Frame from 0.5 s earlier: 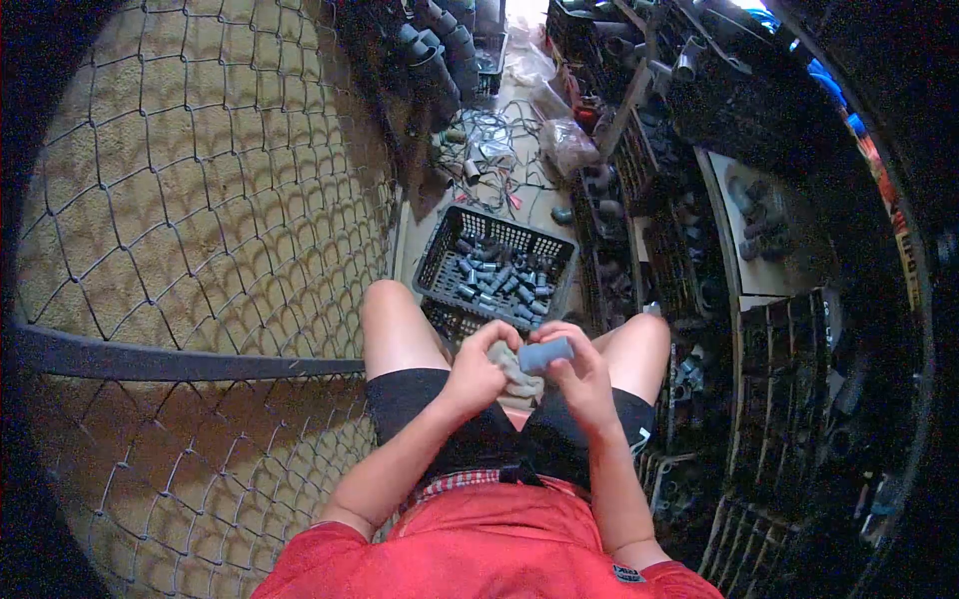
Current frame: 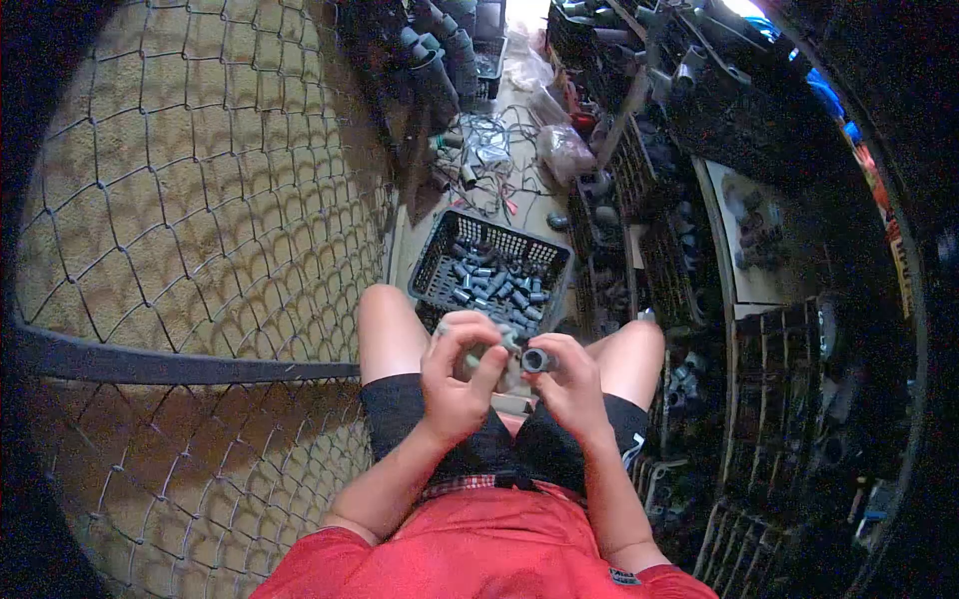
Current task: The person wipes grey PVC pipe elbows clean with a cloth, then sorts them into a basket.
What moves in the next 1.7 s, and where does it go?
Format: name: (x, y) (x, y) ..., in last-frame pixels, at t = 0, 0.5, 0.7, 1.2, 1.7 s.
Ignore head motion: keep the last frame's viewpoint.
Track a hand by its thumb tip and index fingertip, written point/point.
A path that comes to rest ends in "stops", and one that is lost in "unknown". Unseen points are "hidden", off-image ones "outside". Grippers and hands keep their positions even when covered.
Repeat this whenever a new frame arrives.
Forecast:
grey PVC pipe elbow: (536, 361) (528, 413) (540, 402) (569, 377) (691, 274)
pale green cloth: (487, 350) (510, 424) (510, 483) (531, 409) (483, 351)
left hand: (506, 350)/(498, 339) (512, 421)/(505, 404) (515, 477)/(519, 459) (539, 407)/(528, 379) (480, 326)/(479, 330)
right hand: (540, 377)/(538, 345) (533, 427)/(517, 401) (527, 487)/(508, 472) (589, 368)/(562, 360) (687, 271)/(701, 269)

